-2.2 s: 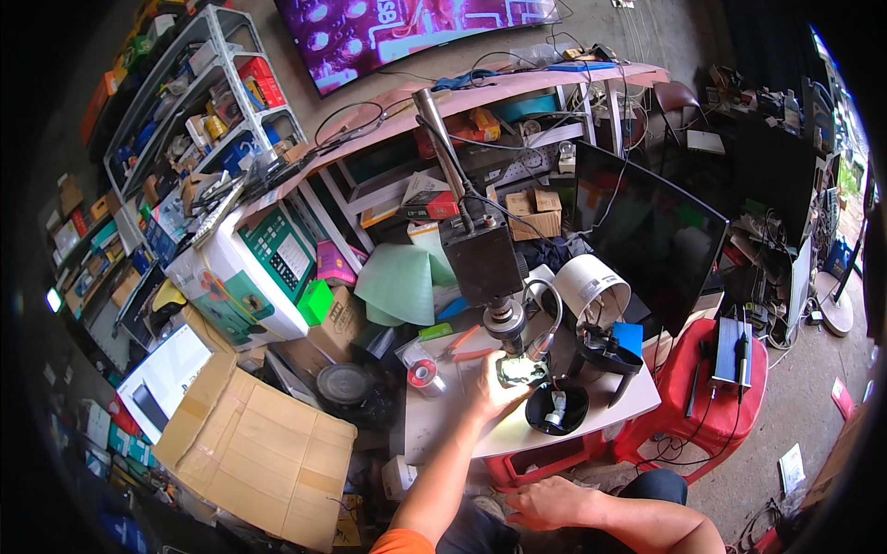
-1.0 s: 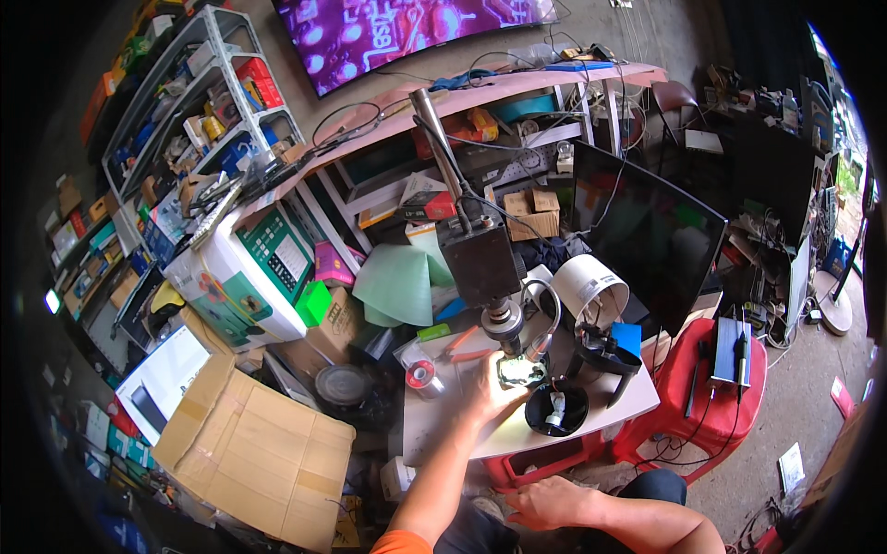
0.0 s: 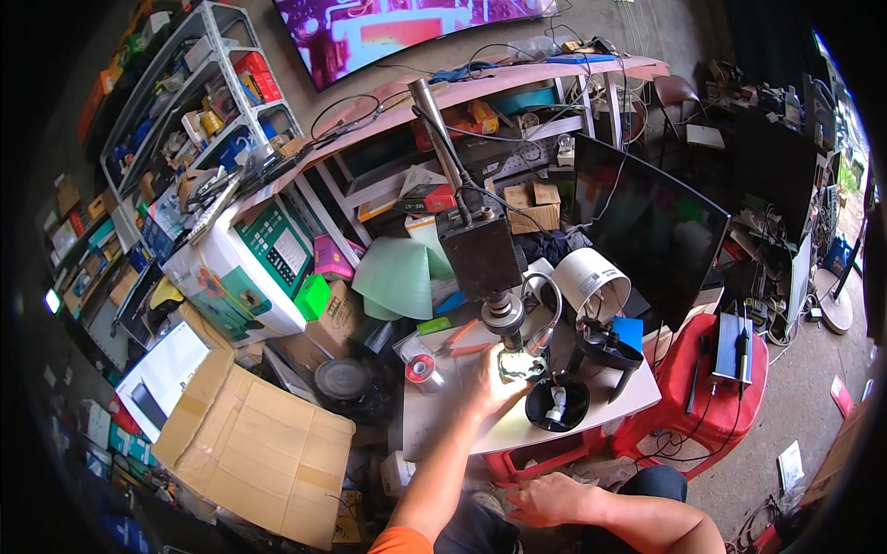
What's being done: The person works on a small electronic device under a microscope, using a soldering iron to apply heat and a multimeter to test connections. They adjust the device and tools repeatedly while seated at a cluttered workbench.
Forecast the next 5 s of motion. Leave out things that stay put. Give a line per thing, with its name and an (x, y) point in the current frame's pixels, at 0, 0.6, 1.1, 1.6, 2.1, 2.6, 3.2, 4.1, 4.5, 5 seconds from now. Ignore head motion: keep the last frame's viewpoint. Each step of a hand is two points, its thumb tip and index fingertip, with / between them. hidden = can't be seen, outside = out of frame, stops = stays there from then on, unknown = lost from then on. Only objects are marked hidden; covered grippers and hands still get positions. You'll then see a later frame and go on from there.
left hand: (525, 384)/(505, 344) (524, 386)/(505, 344) (509, 389)/(483, 343) (539, 442)/(543, 412) (610, 508)/(626, 490) (603, 514)/(617, 492) (530, 515)/(530, 501) unknown
right hand: (509, 519)/(523, 502) (511, 519)/(523, 501) (508, 519)/(518, 507) (539, 541)/(552, 531) unknown

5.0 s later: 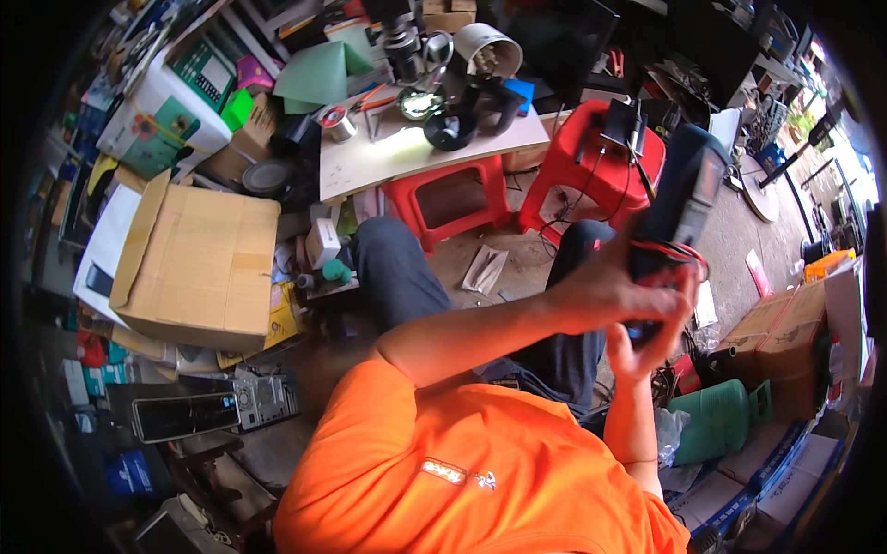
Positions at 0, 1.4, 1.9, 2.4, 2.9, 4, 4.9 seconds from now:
blue digital multimeter: (676, 222) (408, 291) (366, 283) (323, 226) (292, 211) (355, 175) (355, 174)
yellow test probe with red lead: hidden (732, 83) (777, 139) (802, 181) hidden (696, 236) (650, 219)
yellow test probe with black lead: hidden hidden hidden hidden hidden (692, 246) (644, 228)
left hand: (680, 316)/(678, 228) (354, 316)/(413, 268) (329, 300)/(370, 270) (301, 263)/(347, 236) (299, 223)/(311, 219) (354, 196)/(357, 194) (359, 186)/(350, 178)
right hand: (619, 328)/(687, 275) (730, 83)/(735, 85) (833, 182)/(835, 169) (815, 201)/(817, 193) (850, 278)/(852, 268) (751, 205)/(742, 237) (699, 177)/(694, 211)

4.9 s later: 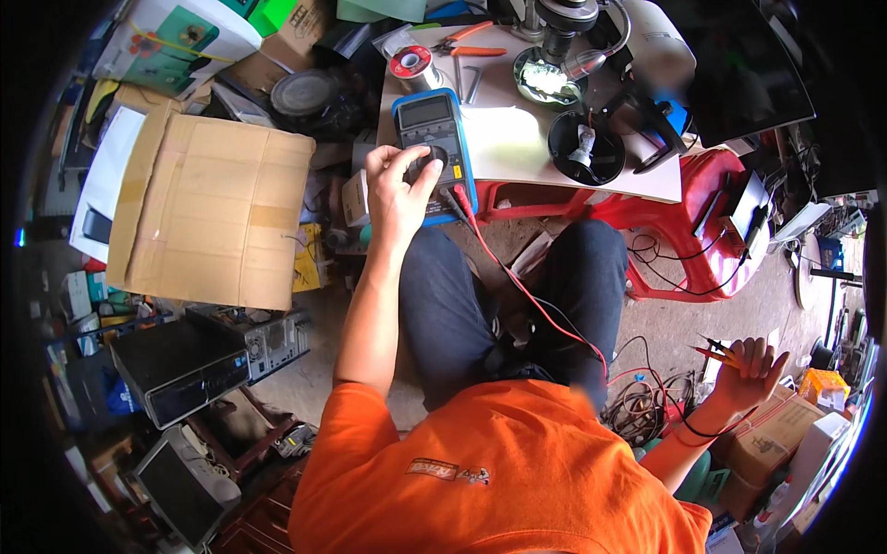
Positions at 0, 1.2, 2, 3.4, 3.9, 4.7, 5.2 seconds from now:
blue digital multimeter: (434, 155) (454, 158) stops
yellow test probe with red lead: (729, 353) (641, 237) (669, 145) (610, 128) (601, 124) (600, 129) (594, 125)
yellow test probe with black lead: (719, 357) (580, 209) (377, 64) (474, 57) (477, 60) (473, 75) (476, 72)
left hand: (434, 166)/(423, 151) (560, 225)/(562, 181) (427, 62)/(433, 60) (511, 68)/(509, 69) (515, 69)/(512, 71) (504, 83)/(504, 82) (507, 83)/(505, 84)
right hand: (786, 353)/(763, 379) (594, 227)/(589, 192) (656, 135)/(665, 147) (598, 109)/(601, 119) (589, 120)/(594, 113) (586, 123)/(591, 117) (580, 118)/(585, 114)

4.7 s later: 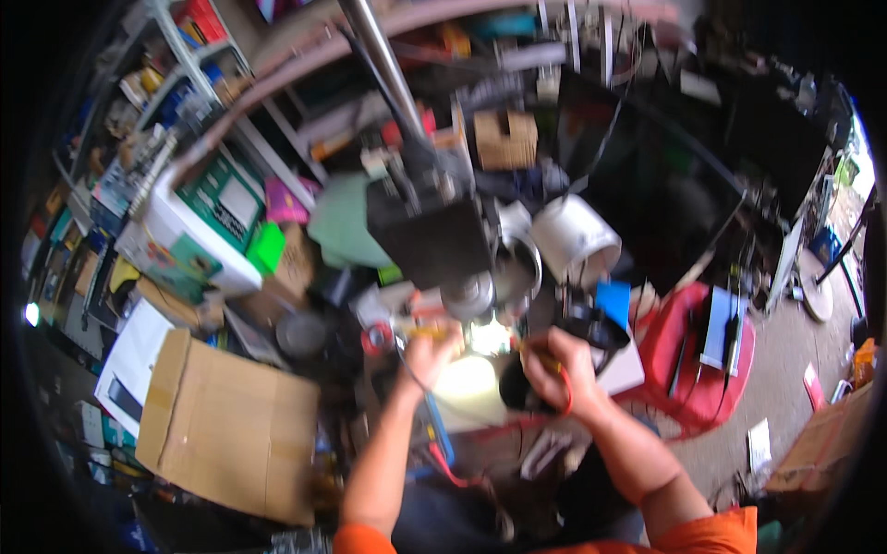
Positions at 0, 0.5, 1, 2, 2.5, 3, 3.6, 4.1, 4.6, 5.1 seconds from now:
yellow test probe with black lead: (431, 332) (433, 327) (433, 330) (437, 331) (436, 330) (439, 329) (439, 327) (428, 322) stops

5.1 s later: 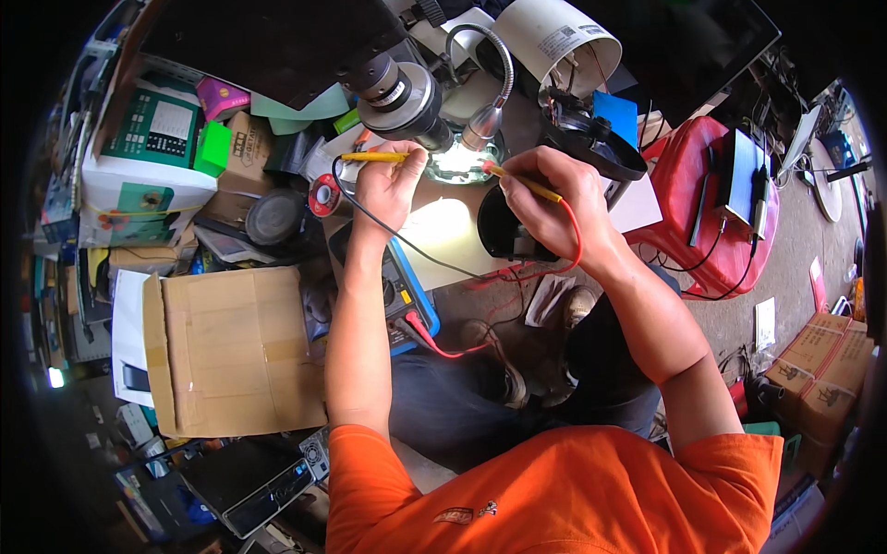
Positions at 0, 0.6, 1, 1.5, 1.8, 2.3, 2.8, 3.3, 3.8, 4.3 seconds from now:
yellow test probe with red lead: (527, 184) (525, 185) (525, 182) (510, 163) (511, 149) stops
yellow test probe with black lead: (380, 157) (380, 157) (382, 156) (388, 153) (390, 153) (404, 152) (402, 155) (404, 153) (412, 152) (415, 150)
right hand: (511, 185)/(515, 174) (510, 185)/(515, 175) (508, 187)/(511, 171) (486, 166)/(498, 163) (488, 150)/(497, 149) (492, 152)/(500, 154) stops

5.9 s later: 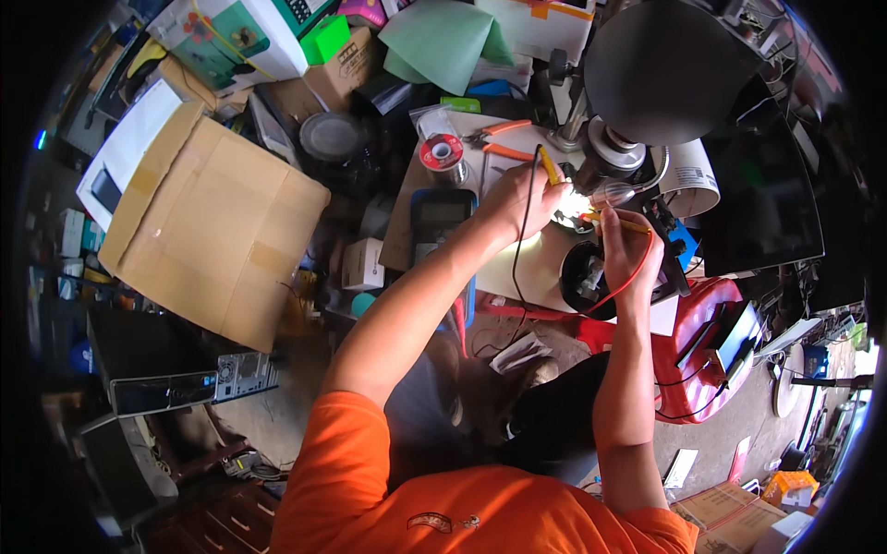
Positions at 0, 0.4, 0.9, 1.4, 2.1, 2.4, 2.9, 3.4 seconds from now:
blue digital multimeter: (442, 256) (442, 256) (442, 256) (442, 256) (442, 256) (442, 256) (448, 238) (450, 227)
yellow test probe with red lead: (619, 222) (620, 220) (620, 220) (621, 225) (616, 257) (568, 297) (525, 287) (492, 278)
yellow test probe with black lead: (550, 169) (554, 166) (552, 166) (542, 167) (516, 164) (465, 199) hidden hidden
left hand: (558, 187)/(553, 184) (560, 186)/(555, 180) (562, 185)/(556, 181) (554, 185)/(550, 182) (542, 176)/(537, 169) (497, 226)/(493, 220) (449, 251)/(434, 228) (452, 249)/(415, 218)
right hand: (607, 211)/(607, 216) (609, 209)/(607, 214) (607, 210)/(607, 215) (609, 212)/(608, 216) (603, 242)/(603, 244) (554, 286)/(566, 261) (558, 330)/(559, 336) (482, 285)/(495, 275)

